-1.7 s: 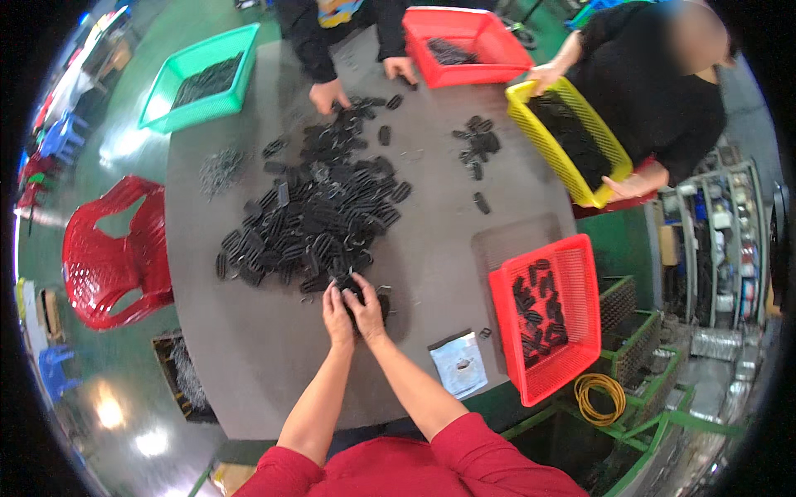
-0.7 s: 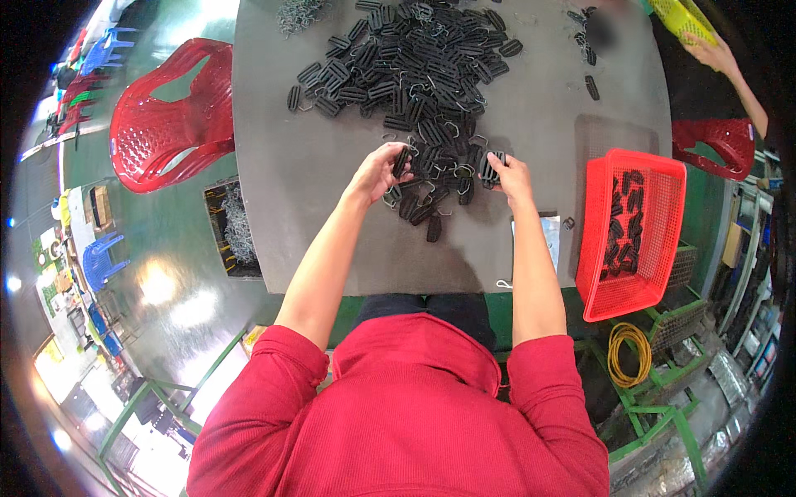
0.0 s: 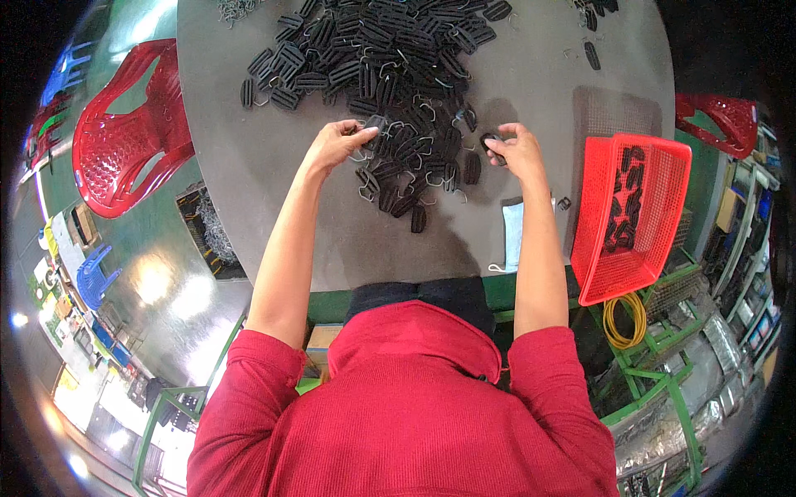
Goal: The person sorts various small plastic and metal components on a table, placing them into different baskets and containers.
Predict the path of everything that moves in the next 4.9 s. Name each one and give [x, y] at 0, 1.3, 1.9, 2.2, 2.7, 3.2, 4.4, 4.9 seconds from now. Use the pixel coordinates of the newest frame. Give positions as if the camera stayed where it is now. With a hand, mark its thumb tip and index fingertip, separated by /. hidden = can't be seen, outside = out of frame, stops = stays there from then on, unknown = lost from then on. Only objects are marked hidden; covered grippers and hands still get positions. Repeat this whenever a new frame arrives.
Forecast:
bunch of black plastic buckles: [366, 132] [392, 93] [383, 111] [426, 117] [510, 136] [585, 163] hidden hidden
bunch of black plastic buckles: [491, 142] [503, 149] [467, 145] [474, 166] [617, 227] [621, 223] hidden hidden
bunch of black plastic buckles: hidden hidden hidden hidden hidden hidden [363, 131] [383, 100]
bunch of black plastic buckles: hidden hidden hidden hidden hidden hidden [475, 177] [463, 128]
left hand: [378, 131]/[369, 143] [409, 94]/[399, 100] [406, 113]/[395, 115] [404, 124]/[408, 107] [404, 123]/[395, 102] [595, 182]/[576, 162] [368, 113]/[375, 111] [394, 102]/[378, 95]
right hand: [486, 141]/[492, 134] [490, 154]/[503, 152] [450, 147]/[461, 139] [470, 169]/[488, 164] [607, 211]/[609, 213] [617, 215]/[617, 209] [471, 181]/[477, 168] [459, 140]/[460, 120]

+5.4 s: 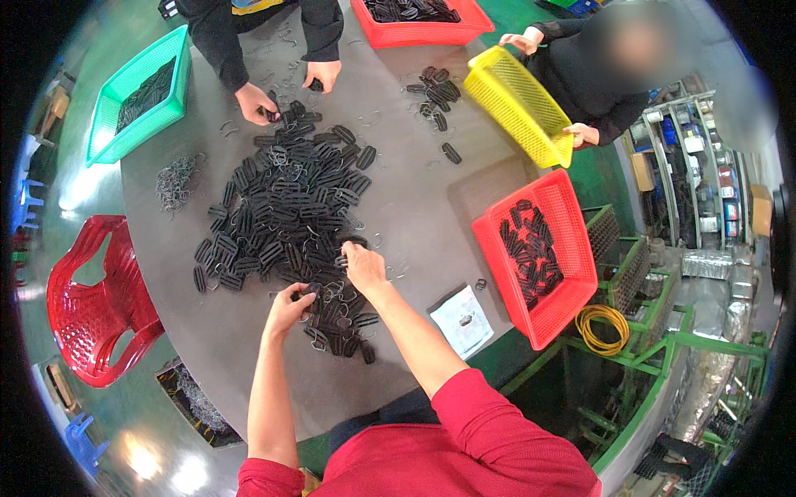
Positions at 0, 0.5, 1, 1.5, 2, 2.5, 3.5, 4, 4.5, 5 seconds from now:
bunch of black plastic buckles: [305, 293] [269, 274] [284, 275] [273, 297] [256, 308] [276, 272] hidden hidden hidden hidden
bunch of black plastic buckles: [353, 245] [363, 237] [402, 252] [359, 234] [384, 255] [368, 247] hidden hidden hidden hidden
bunch of black plastic buckles: hidden hidden hidden hidden hidden hidden hidden [278, 296] [289, 269] [283, 306]
left hand: [309, 295]/[308, 290] [278, 267]/[272, 269] [289, 272]/[291, 283] [284, 294]/[281, 307] [265, 297]/[262, 290] [281, 280]/[268, 269] [359, 291]/[340, 278] [277, 287]/[278, 286] [296, 268]/[286, 266] [278, 301]/[278, 307]
right hand: [338, 264]/[346, 248] [354, 245]/[361, 241] [394, 255]/[387, 250] [357, 243]/[368, 228] [376, 253]/[371, 247] [368, 258]/[372, 238] [463, 277]/[461, 265] [386, 279]/[384, 258] [390, 281]/[384, 258] [372, 267]/[377, 265]

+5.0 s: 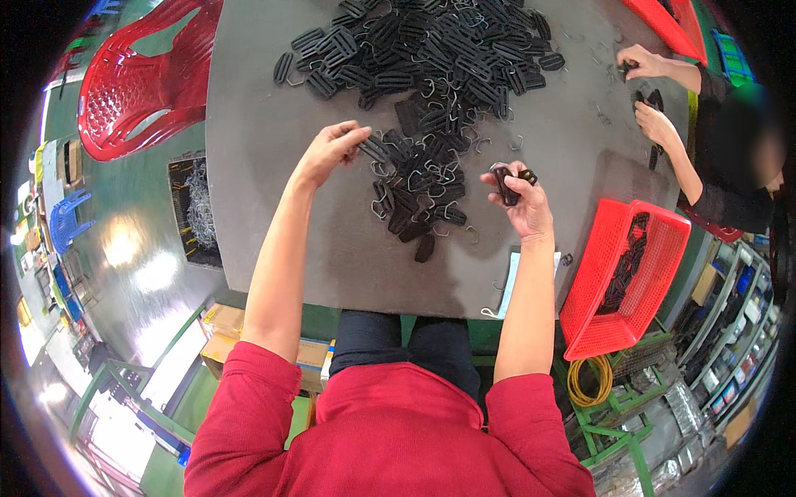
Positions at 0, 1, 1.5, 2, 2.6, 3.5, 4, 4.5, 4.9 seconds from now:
bunch of black plastic buckles: [371, 147] [370, 134] [327, 113] [338, 169] [346, 193] [344, 178] [327, 206] [372, 95] [337, 148]
bunch of black plastic buckles: [512, 184] [510, 151] [409, 90] [402, 146] [508, 197] [626, 265] hidden hidden hidden
black plastic buckle: hidden hidden hidden hidden hidden hidden hidden [452, 123] [433, 137]
left hand: [370, 137]/[362, 144] [381, 122]/[386, 132] [339, 102]/[343, 76] [364, 165]/[355, 169] [361, 191]/[344, 195] [341, 188]/[321, 168] [328, 187]/[345, 174] [390, 100]/[360, 92] [349, 138]/[351, 149]
right hand: [504, 168]/[508, 170] [507, 141]/[511, 140] [403, 98]/[414, 85] [392, 156]/[412, 139] [503, 200]/[509, 198] [618, 261]/[636, 256] [401, 152]/[424, 140] [425, 134]/[440, 119] [408, 149]/[434, 128]

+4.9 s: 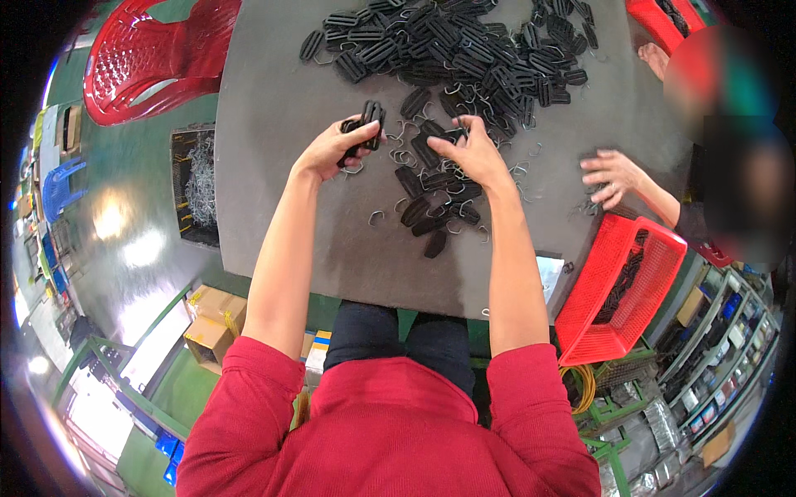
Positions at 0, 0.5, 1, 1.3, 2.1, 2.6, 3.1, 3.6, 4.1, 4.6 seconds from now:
bunch of black plastic buckles: [363, 132] [473, 181] hidden hidden hidden hidden hidden hidden hidden hidden
black plastic buckle: [458, 134] [530, 203] [549, 249] [566, 257] [625, 301] hidden hidden hidden hidden hidden
bunch of black plastic buckles: hidden hidden hidden hidden hidden [402, 119] [424, 112] [421, 90] [488, 101] [441, 93]
bunch of black plastic buckles: hidden hidden hidden hidden hidden [465, 132] [529, 107] [518, 114] [549, 123] [557, 136]
left hand: [378, 124]/[377, 135] [490, 180]/[485, 184] [651, 292]/[652, 264] [572, 244]/[584, 226] [471, 172]/[482, 153] [400, 111]/[401, 104] [430, 118]/[408, 110] [437, 95]/[444, 78] [492, 110]/[482, 92] [457, 101]/[459, 97]
right hand: [433, 142]/[459, 126] [521, 203]/[524, 196] [548, 254]/[545, 245] [561, 259]/[557, 247] [623, 299]/[629, 297] [465, 136]/[469, 126] [507, 102]/[521, 105] [505, 113]/[523, 109] [536, 107]/[533, 100] [549, 122]/[541, 116]

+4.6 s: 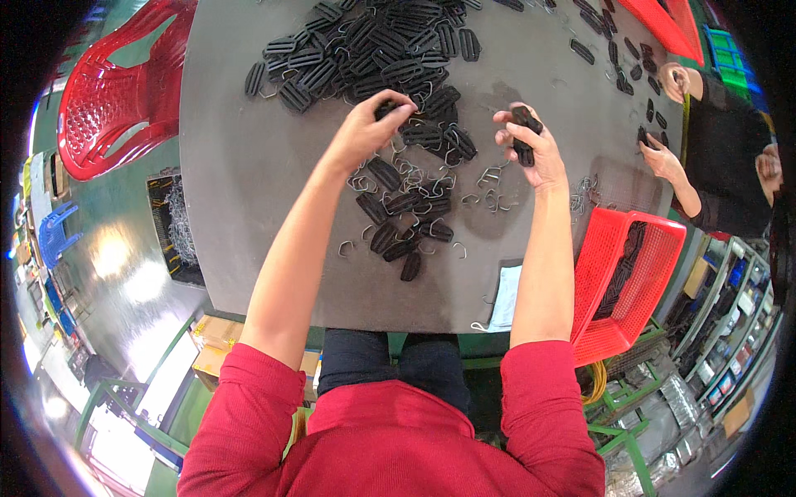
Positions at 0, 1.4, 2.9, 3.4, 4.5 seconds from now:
bunch of black plastic buckles: hidden hidden [384, 175] [326, 216] [495, 244]
bunch of black plastic buckles: hidden hidden [449, 109] [400, 197] [557, 246]
left hand: [407, 115]/[410, 110] [425, 173]/[436, 153] [384, 181]/[381, 159] [332, 186]/[342, 190] [500, 249]/[494, 247]
right hand: [512, 121]/[505, 114] [530, 213]/[532, 200] [435, 118]/[457, 113] [396, 203]/[403, 182] [555, 251]/[562, 242]

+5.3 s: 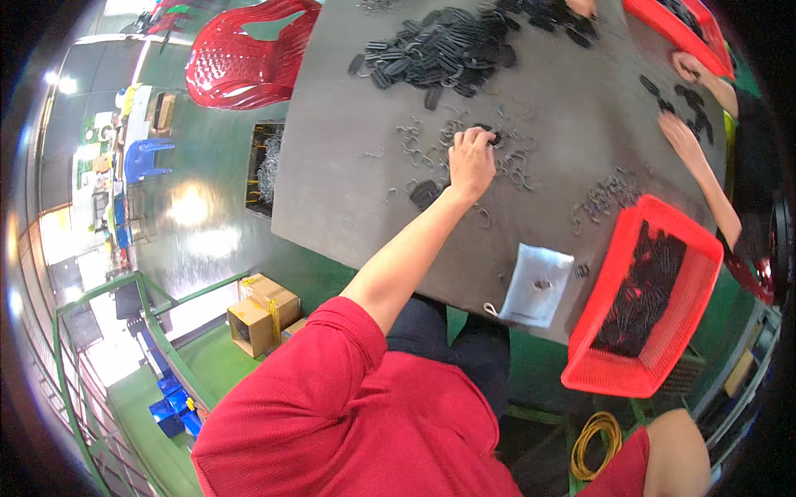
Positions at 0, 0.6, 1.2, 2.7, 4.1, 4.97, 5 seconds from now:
bunch of black plastic buckles: [485, 134] [482, 129] hidden [407, 208] hidden hidden hidden
bunch of black plastic buckles: hidden [475, 164] [484, 164] [450, 207] hidden hidden hidden
small pile of metal hooks: [607, 196] [607, 196] [607, 196] [607, 196] [590, 210] [478, 199] [478, 199]
left hand: [490, 148]/[492, 138] [486, 135]/[479, 123] [445, 155]/[446, 154] [415, 202]/[421, 194] [637, 221]/[652, 225] [428, 133]/[436, 110] [423, 128]/[428, 104]
right hand: [631, 336]/[638, 330] [618, 304]/[627, 300] [487, 171]/[503, 163] [454, 218]/[461, 207] [583, 346]/[601, 326] [514, 120]/[532, 101] [505, 117]/[523, 98]

